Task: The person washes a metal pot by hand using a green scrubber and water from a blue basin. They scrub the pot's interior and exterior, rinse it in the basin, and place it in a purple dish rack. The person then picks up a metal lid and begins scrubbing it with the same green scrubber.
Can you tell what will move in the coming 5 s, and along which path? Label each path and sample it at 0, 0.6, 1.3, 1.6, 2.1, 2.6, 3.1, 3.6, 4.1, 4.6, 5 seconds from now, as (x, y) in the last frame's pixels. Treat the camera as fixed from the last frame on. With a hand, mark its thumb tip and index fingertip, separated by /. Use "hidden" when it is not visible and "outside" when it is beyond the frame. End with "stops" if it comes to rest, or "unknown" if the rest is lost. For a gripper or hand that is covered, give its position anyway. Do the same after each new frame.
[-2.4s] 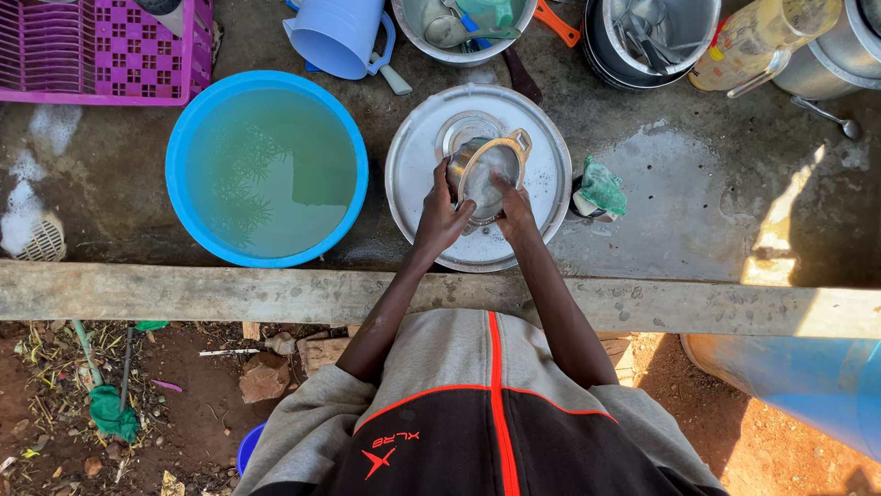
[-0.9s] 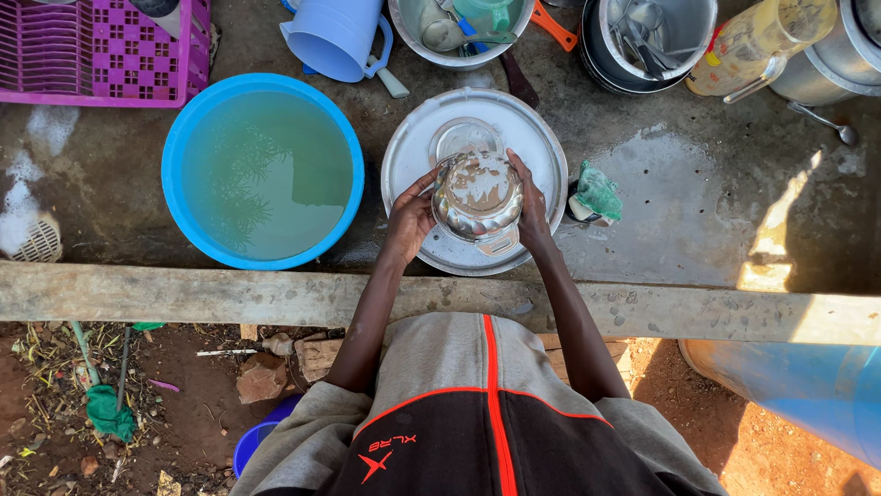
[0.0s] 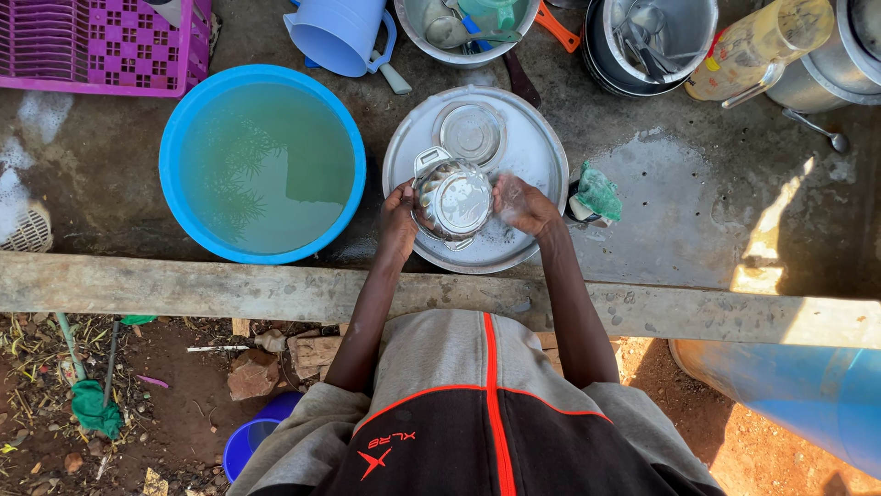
small shiny metal pot with handles: (453, 198) (471, 207) (475, 203) (455, 182) (351, 142) (303, 174) (315, 150) (331, 158) (320, 167) (329, 177) (316, 170)
left hand: (408, 187)/(422, 181) (426, 186)/(442, 182) (439, 211)/(441, 199) (434, 211)/(441, 204) (348, 191)/(346, 179) (302, 199)/(309, 191) (291, 173)/(287, 167) (322, 180)/(316, 186) (297, 172)/(292, 162) (304, 180)/(296, 167) (303, 177)/(291, 167)
right hand: (513, 177)/(500, 175) (509, 157)/(493, 154) (508, 167)/(507, 160) (512, 156)/(498, 144) (337, 207)/(350, 125) (306, 169)/(277, 144) (340, 163)/(338, 130) (346, 176)/(358, 166) (360, 149)/(340, 152) (348, 131)/(341, 140) (335, 144)/(332, 131)

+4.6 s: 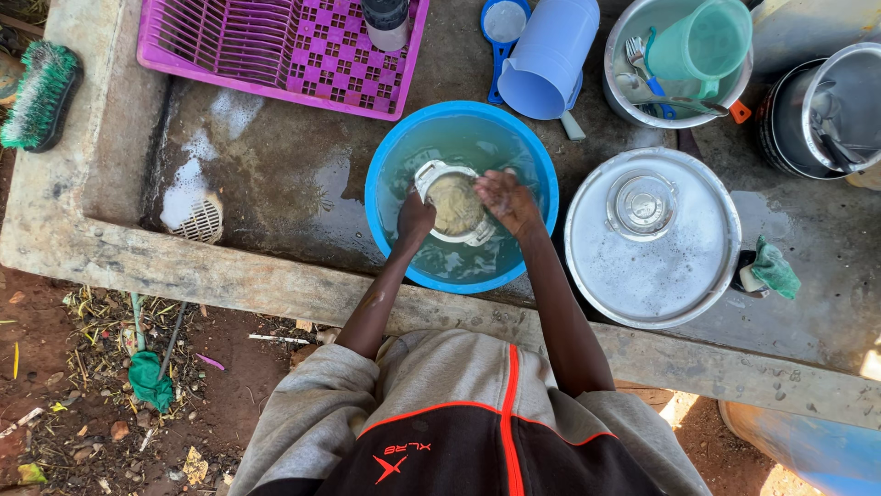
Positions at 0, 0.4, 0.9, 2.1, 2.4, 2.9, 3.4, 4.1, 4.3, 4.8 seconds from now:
small shiny metal pot with handles: (456, 203) (456, 198) (462, 207) (478, 192) (470, 198) (472, 195) (460, 201) (472, 196) (473, 194) (456, 191)
left hand: (431, 203)/(424, 188) (432, 200)/(420, 187) (446, 175)/(429, 159) (437, 176)/(440, 172) (440, 172)/(440, 172) (440, 166)/(442, 174) (430, 169)/(418, 172) (432, 189)/(423, 181) (433, 194)/(428, 184) (433, 183)/(411, 174)
right hand: (503, 167)/(487, 172) (494, 179)/(494, 167) (488, 205)/(489, 178) (506, 206)/(512, 175) (494, 202)/(506, 175) (500, 198)/(504, 169) (494, 193)/(492, 204) (518, 192)/(510, 191) (513, 191)/(513, 197) (495, 194)/(492, 189)

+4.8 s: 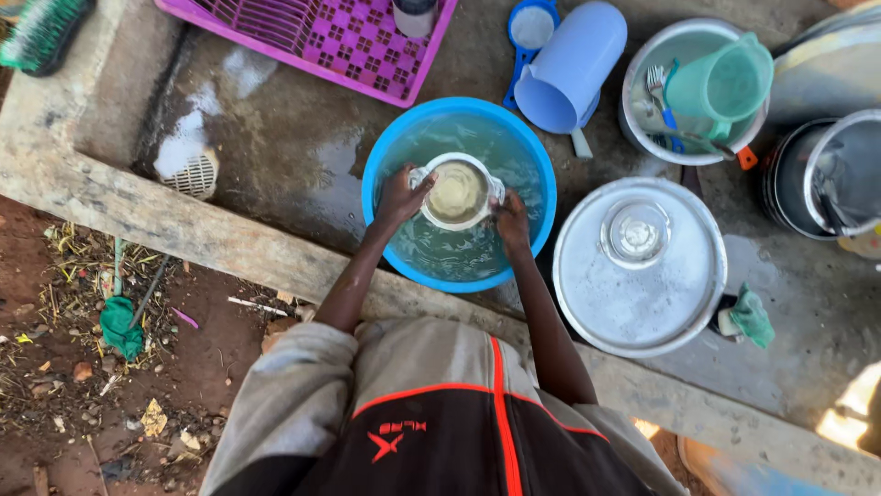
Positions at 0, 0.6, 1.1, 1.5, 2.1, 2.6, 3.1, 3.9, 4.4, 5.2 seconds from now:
small shiny metal pot with handles: (456, 192) (457, 198) (451, 193) (453, 197) (450, 192) (451, 193) (460, 205) (465, 214) (461, 202) (460, 198)
left hand: (434, 180)/(414, 167) (431, 202)/(425, 181) (426, 209)/(424, 197) (431, 219)/(410, 189) (429, 213)/(413, 186) (432, 213)/(416, 183) (432, 209)/(428, 173) (432, 209)/(436, 198) (431, 206)/(427, 178) (408, 189)/(426, 183)
right hand: (493, 201)/(491, 196) (494, 201)/(496, 209) (508, 217)/(492, 222) (460, 231)/(447, 208) (444, 252)/(439, 221) (470, 229)/(464, 212) (435, 234)/(429, 202) (440, 214)/(445, 196) (455, 218)/(457, 195) (425, 233)/(448, 199)

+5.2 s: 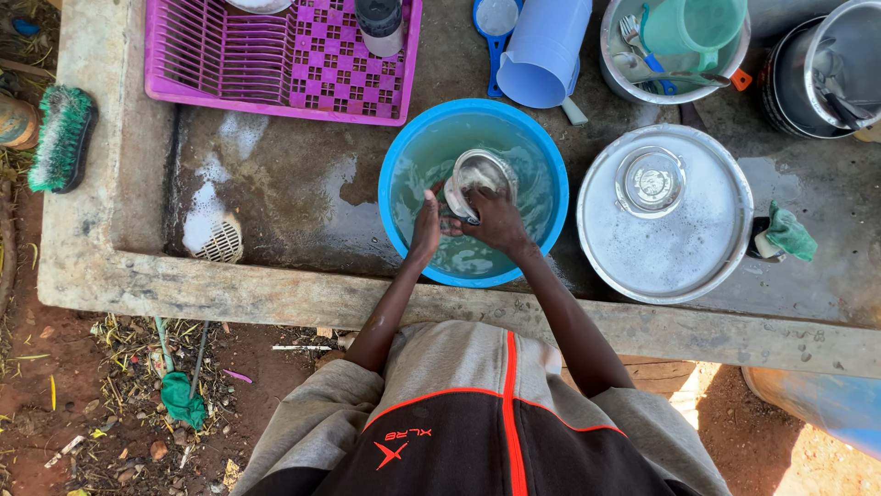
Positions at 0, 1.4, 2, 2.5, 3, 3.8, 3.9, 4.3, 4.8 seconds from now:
small shiny metal pot with handles: (480, 185) (469, 184) (458, 180) (468, 170) (469, 183) (470, 179) (466, 178) (466, 159) (424, 168)
left hand: (429, 191)/(441, 180) (447, 200)/(446, 201) (449, 202)/(449, 200) (413, 180)/(454, 190) (453, 204)/(455, 190) (428, 186)/(435, 193) (438, 181)/(443, 187) (442, 172)/(454, 177) (383, 152)/(414, 150)
right hand: (457, 228)/(469, 189) (496, 182)/(495, 183) (490, 173)/(473, 181) (440, 201)/(437, 169) (463, 176)/(487, 149) (493, 177)/(498, 143) (488, 176)/(492, 136) (486, 176)/(487, 120) (436, 197)/(427, 137)

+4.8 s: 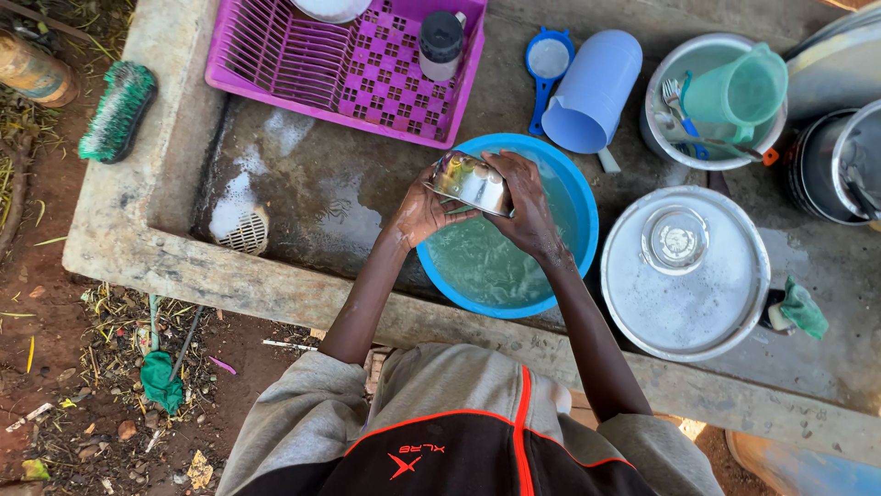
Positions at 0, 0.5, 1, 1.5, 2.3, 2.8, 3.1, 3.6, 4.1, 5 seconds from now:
small shiny metal pot with handles: (472, 183) (403, 152) (391, 90) (387, 41) (387, 46) (444, 41) stops
small round metal lid: (674, 240) (674, 240) (674, 240) (674, 240) (674, 240) (674, 240) (674, 240) (674, 240) (674, 240) (709, 233)
left hand: (433, 163)/(460, 167) (367, 131)/(382, 116) (365, 82)/(372, 59) (363, 36)/(355, 27) (379, 78)/(361, 50) (484, 173)/(468, 142) (587, 240)/(577, 212) (663, 242)/(663, 217) (671, 254)/(690, 217) (660, 269)/(666, 243)
right hand: (479, 211)/(486, 155) (423, 192)/(424, 117) (386, 146)/(416, 54) (384, 94)/(392, 22) (386, 119)/(386, 60) (498, 173)/(507, 147) (592, 212)/(593, 191) (700, 238)/(706, 221) (695, 243)/(724, 232) (667, 240)/(668, 230)

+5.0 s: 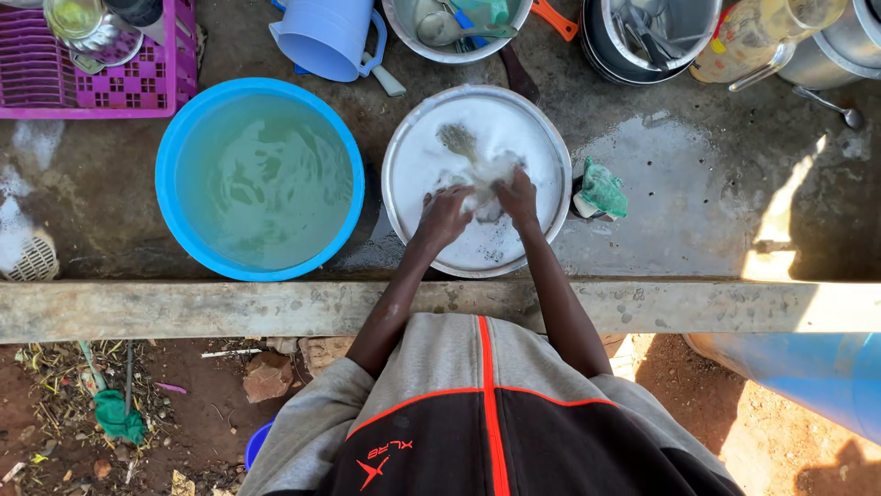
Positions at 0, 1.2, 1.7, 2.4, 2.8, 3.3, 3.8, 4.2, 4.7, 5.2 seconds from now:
small round metal lid: (479, 172) (495, 186) (501, 195) (486, 195) (482, 194) (479, 194) (460, 184) (456, 188) (461, 195) (469, 205)
green scrubber cloth: (602, 189) (602, 189) (602, 189) (609, 196) (596, 181) (542, 201) (483, 219) (482, 214) (477, 223) (497, 205)
left hand: (475, 216)/(475, 189) (470, 209)/(464, 193) (470, 221)/(461, 199) (463, 220)/(455, 199) (462, 217)/(457, 198) (465, 217)/(479, 221) (455, 209)/(466, 212) (448, 209)/(468, 214) (454, 219)/(469, 220) (463, 227)/(481, 229)
right hand: (496, 184)/(499, 173) (494, 215)/(506, 200) (518, 228)/(527, 215) (591, 209)/(610, 193) (587, 196)/(605, 179) (548, 206)/(548, 195) (474, 238)/(482, 221) (479, 228)/(482, 218) (484, 218)/(488, 206) (508, 187)/(516, 195)

